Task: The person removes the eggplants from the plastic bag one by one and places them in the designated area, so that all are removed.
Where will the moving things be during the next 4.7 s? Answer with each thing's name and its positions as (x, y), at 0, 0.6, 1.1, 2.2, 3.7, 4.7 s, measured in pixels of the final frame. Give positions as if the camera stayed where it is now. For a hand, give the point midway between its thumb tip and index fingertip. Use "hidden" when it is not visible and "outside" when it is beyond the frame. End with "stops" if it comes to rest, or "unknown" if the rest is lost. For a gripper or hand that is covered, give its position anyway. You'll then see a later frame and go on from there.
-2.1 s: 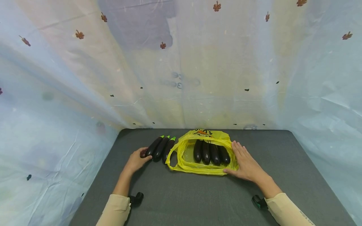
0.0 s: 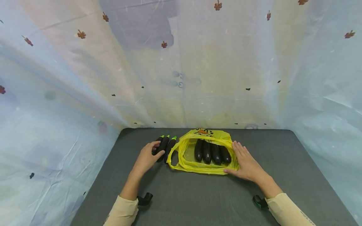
left hand: (160, 148) (173, 149) (183, 151) (196, 153) (197, 153) (190, 154)

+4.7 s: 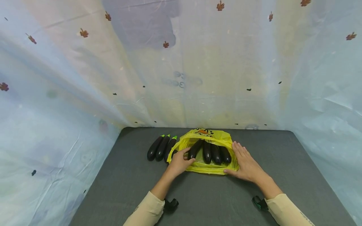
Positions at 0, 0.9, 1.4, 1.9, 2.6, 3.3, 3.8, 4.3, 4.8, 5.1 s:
slender eggplant with purple stem: (195, 150) (189, 153) (186, 154) (181, 152) (168, 145) (151, 138) (148, 140) (148, 142) stops
left hand: (191, 154) (181, 157) (176, 158) (169, 157) (154, 152) (140, 145) (137, 146) (138, 149) (138, 152) (140, 153)

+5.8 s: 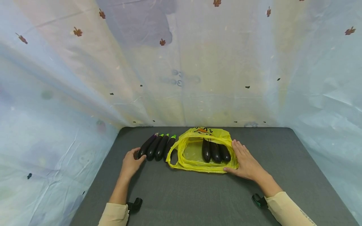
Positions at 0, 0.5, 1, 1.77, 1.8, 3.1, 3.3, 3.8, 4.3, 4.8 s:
left hand: (139, 153) (148, 148) (167, 148) (189, 151) (190, 151) (203, 153) (204, 153) (205, 153) (203, 152) (200, 151)

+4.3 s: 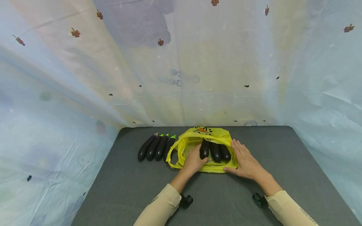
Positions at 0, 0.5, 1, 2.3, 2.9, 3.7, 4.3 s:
glossy dark eggplant: (204, 149) (201, 149) (198, 149) (188, 152) (179, 150) (160, 144) (147, 142)
left hand: (203, 151) (200, 151) (195, 151) (181, 157) (170, 156) (149, 151) (139, 149)

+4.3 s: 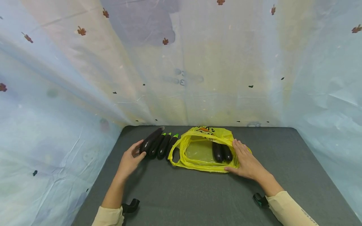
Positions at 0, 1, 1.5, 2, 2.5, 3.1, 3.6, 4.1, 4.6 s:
glossy dark eggplant: (150, 140) (141, 141) (141, 142) (142, 143) stops
left hand: (142, 147) (134, 146) (133, 147) (134, 148) (134, 150) (134, 151) (134, 150) (136, 147) (150, 143)

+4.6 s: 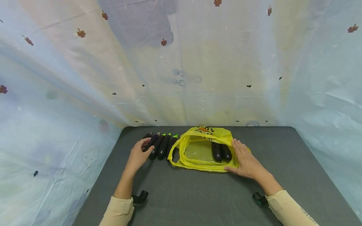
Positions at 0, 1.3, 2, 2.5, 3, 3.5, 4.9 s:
left hand: (149, 143) (191, 150) (201, 151) (208, 151) (213, 151) (216, 151) (213, 152)

